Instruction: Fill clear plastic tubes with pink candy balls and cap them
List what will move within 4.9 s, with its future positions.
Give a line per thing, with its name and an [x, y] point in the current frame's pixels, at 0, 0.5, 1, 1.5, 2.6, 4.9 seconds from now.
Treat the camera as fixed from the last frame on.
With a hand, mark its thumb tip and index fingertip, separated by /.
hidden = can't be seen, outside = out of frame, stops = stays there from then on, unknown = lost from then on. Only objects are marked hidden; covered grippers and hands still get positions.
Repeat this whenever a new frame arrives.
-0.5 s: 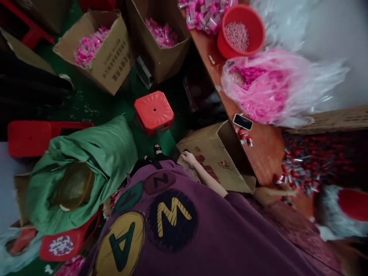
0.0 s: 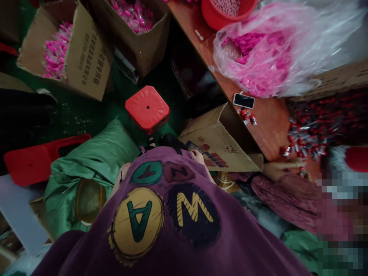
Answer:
clear plastic bag of pink caps: [266, 52] [266, 52] [283, 47] [281, 51] [287, 44] [284, 45]
right hand: [192, 151]/[190, 150] [204, 107]/[200, 107] [227, 44]/[222, 45] [215, 55]/[211, 56] [244, 32]/[242, 33] unknown

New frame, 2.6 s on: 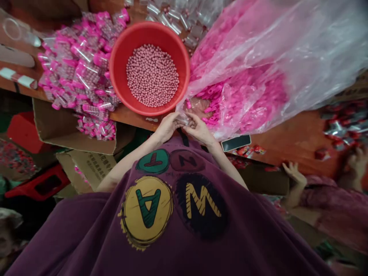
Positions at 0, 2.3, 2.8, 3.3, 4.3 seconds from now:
clear plastic bag of pink caps: [250, 77] [248, 53] stops
left hand: [181, 112]/[183, 115] [131, 36]/[134, 42] [127, 42]/[130, 43] [133, 39]/[134, 45] [132, 39]/[136, 40]

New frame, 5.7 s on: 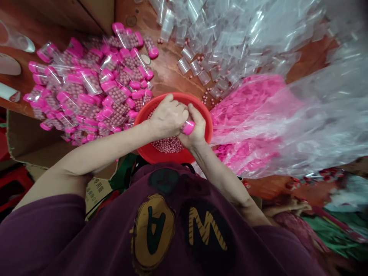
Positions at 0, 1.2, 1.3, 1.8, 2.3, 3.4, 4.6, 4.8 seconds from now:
left hand: [185, 120]/[184, 120] [167, 49]/[167, 49] unknown
right hand: [195, 99]/[174, 108] [201, 103]/[198, 106] [202, 103]/[199, 103] [209, 107]/[207, 106] [207, 97]/[204, 92] [201, 98]/[196, 96] [214, 122]/[208, 123] [212, 123]/[206, 122]

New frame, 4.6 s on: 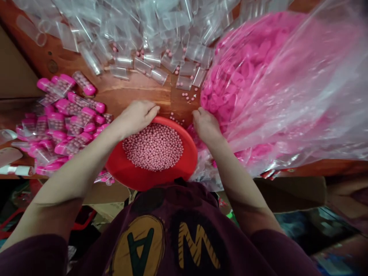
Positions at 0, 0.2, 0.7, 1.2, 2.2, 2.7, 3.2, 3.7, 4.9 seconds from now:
red bowl of pink candy balls: [152, 153] [151, 157] [151, 165] [152, 171] [147, 170] [147, 170] [147, 170] [147, 170] [155, 164]
empty clear plastic tube: hidden hidden hidden [164, 88] [164, 88] [164, 88] [164, 88] [156, 96] [101, 83]
empty clear plastic tube: [159, 76] [159, 76] [159, 76] [159, 76] [150, 86] [144, 81] hidden hidden hidden
left hand: [157, 107]/[153, 116] [151, 124]/[138, 136] [163, 147]/[148, 147] [153, 129]/[146, 136] [154, 95]/[153, 74] [147, 90]/[142, 78] [116, 102]/[117, 93] [66, 116]/[62, 111] [149, 197]/[144, 188]
right hand: [197, 117]/[193, 118] [195, 119]/[189, 118] [169, 131]/[169, 114] [160, 125]/[155, 118] [182, 86]/[179, 72] [181, 92]/[181, 78] [185, 96]/[182, 90] [137, 108]/[144, 92] [133, 119]/[133, 118]

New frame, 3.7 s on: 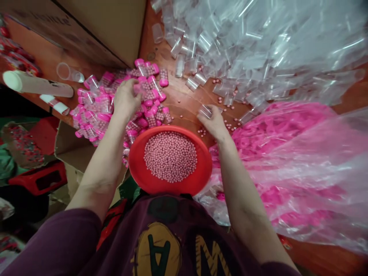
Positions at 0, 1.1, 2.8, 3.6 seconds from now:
red bowl of pink candy balls: [170, 161] [166, 166] [152, 187] [158, 185]
empty clear plastic tube: [205, 113] [173, 82] stops
small white scrap: hidden hidden [175, 165] [167, 164]
left hand: [140, 88]/[137, 83] [148, 191]/[144, 181] [146, 205]/[144, 201] [151, 198]/[151, 193]
right hand: [193, 112]/[200, 105] [176, 119]/[174, 118] [178, 114]/[180, 104] [164, 175]/[162, 173]

